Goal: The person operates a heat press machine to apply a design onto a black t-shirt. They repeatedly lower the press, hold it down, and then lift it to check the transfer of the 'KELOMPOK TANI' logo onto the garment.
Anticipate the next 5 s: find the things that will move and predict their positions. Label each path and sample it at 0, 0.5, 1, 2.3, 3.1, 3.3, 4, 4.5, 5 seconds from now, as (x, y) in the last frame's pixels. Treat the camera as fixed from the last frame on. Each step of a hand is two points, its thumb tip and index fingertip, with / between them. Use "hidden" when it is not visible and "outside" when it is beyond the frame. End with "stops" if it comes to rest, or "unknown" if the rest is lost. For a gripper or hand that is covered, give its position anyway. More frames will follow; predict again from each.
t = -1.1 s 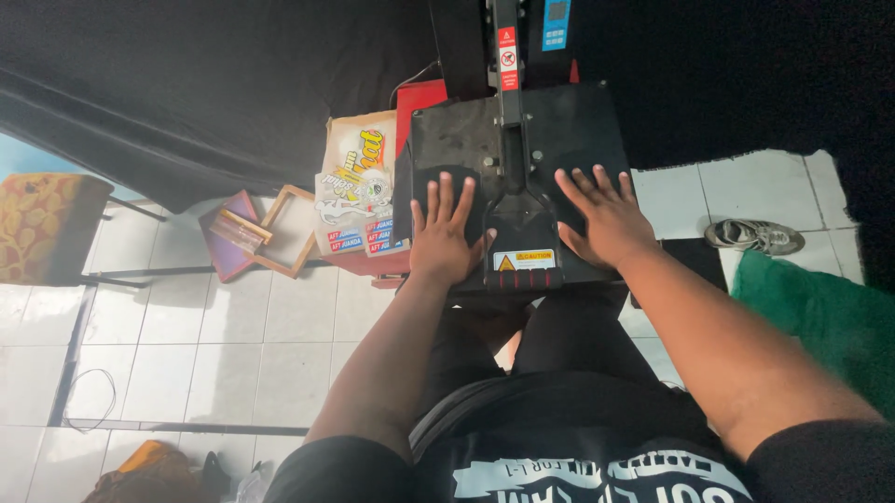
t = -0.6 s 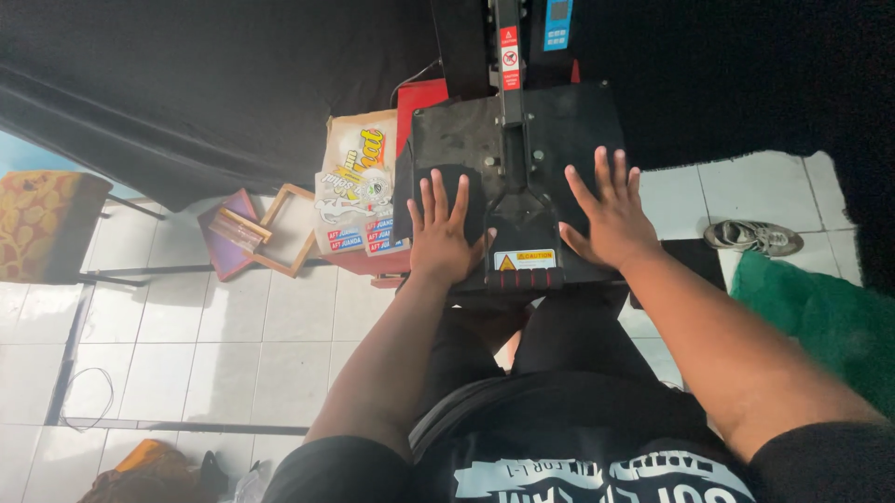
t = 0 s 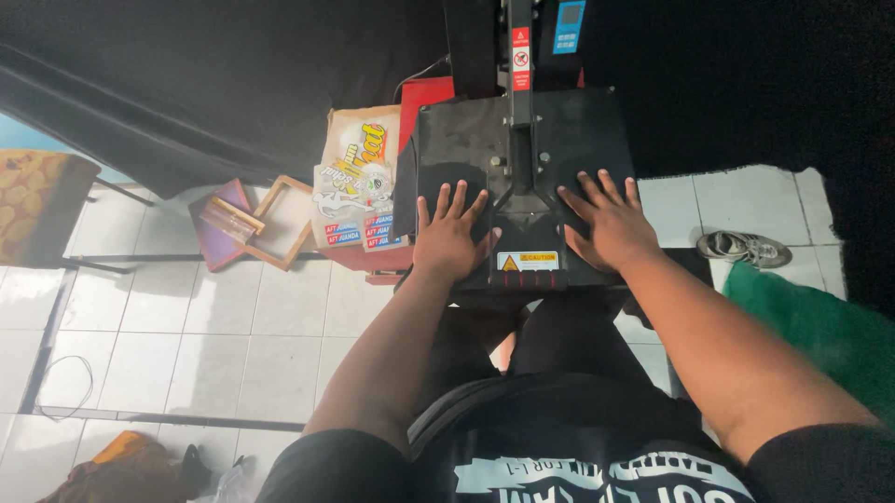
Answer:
right hand: (565, 232)/(560, 191) (568, 230)/(573, 173) (572, 233)/(568, 176) (574, 235)/(560, 192) (568, 232)/(560, 192) (569, 232)/(560, 193) (567, 230)/(562, 193) (569, 228)/(573, 173) (566, 231)/(563, 187)

